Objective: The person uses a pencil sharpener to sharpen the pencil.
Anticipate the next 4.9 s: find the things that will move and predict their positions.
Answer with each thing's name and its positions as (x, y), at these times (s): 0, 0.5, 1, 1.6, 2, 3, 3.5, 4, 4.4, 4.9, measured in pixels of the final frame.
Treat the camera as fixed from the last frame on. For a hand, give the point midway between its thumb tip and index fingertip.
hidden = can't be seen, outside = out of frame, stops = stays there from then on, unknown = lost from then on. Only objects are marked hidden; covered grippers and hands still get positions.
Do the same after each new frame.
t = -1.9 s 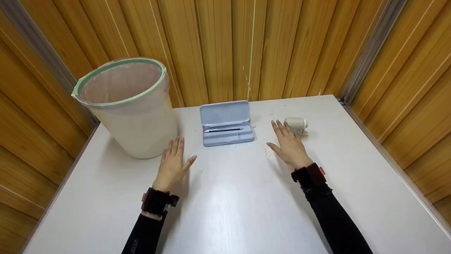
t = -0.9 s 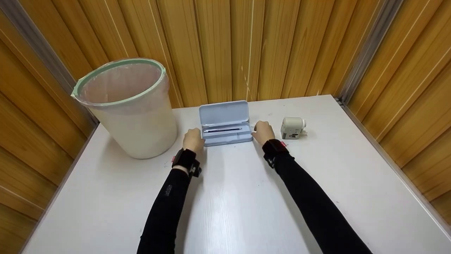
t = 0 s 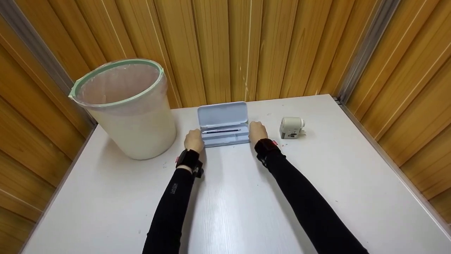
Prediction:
light blue pencil case: (224, 125) (223, 131) (222, 141) (222, 155) stops
dark pencil: (221, 131) (221, 131) (221, 131) (221, 131) (221, 131) (221, 131) (221, 131) (221, 131) (223, 162) (224, 163)
white hand-crank pencil sharpener: (291, 128) (291, 128) (291, 128) (291, 128) (291, 128) (288, 127) (287, 127) (288, 129) (288, 132) (287, 138)
left hand: (204, 141) (202, 148) (200, 161) (198, 177) (197, 179) (205, 168) (208, 165) (215, 166) (217, 164) (218, 164)
right hand: (255, 133) (255, 139) (255, 151) (258, 168) (259, 171) (281, 128) (291, 126) (291, 129) (291, 133) (290, 138)

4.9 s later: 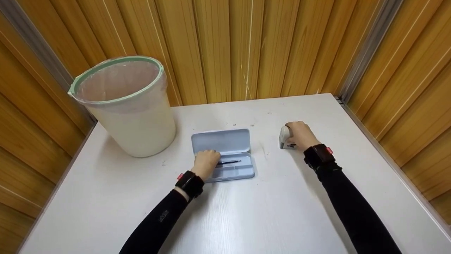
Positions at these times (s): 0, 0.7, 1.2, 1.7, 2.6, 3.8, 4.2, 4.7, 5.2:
dark pencil: (221, 163) (221, 155) (233, 158) (241, 157) (246, 157) (252, 155) (244, 156) stops
white hand-crank pencil sharpener: (287, 137) (283, 146) (276, 155) (272, 159) (270, 159) (269, 159) (271, 157) (277, 157) (277, 157)
left hand: (218, 163) (216, 156) (228, 158) (236, 158) (243, 158) (252, 159) (274, 157) (281, 156) (280, 156)
right hand: (290, 138) (286, 147) (278, 157) (275, 162) (273, 162) (270, 159) (272, 157) (290, 161) (290, 167)

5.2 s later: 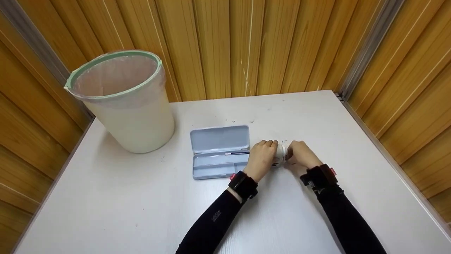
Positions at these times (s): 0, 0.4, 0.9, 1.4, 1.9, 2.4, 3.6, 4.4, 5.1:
right hand: (289, 164) (293, 168) (295, 165) (295, 162) (296, 152) (291, 141) (287, 148) (287, 153) (290, 157)

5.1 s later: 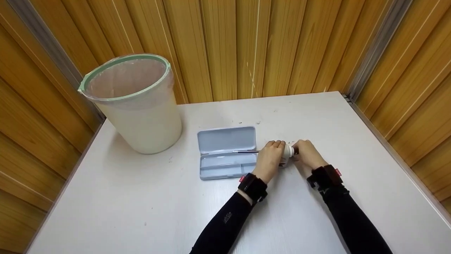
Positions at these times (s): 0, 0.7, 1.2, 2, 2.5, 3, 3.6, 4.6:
right hand: (296, 158) (295, 161) (297, 166) (302, 161) (302, 152) (299, 143) (296, 138) (294, 141)

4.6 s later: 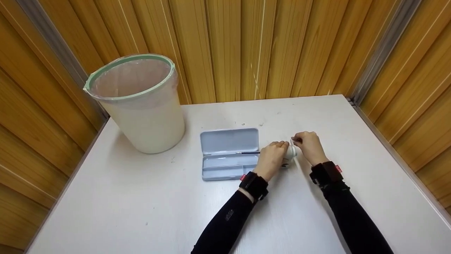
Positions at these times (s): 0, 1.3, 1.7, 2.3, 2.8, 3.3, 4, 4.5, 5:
right hand: (297, 144) (299, 159) (302, 161) (301, 164) (301, 166) (301, 169) (305, 168) (304, 166) (305, 161)

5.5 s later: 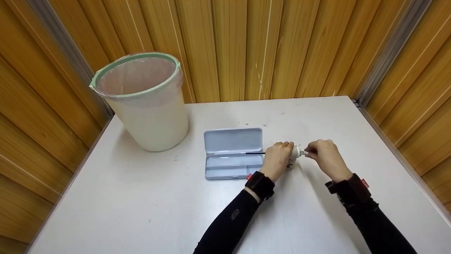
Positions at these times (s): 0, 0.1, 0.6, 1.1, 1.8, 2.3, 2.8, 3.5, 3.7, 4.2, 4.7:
right hand: (309, 157) (309, 156) (308, 150) (305, 141) (301, 142) (301, 152) (302, 160) (302, 165) (302, 166) (304, 170) (309, 169)

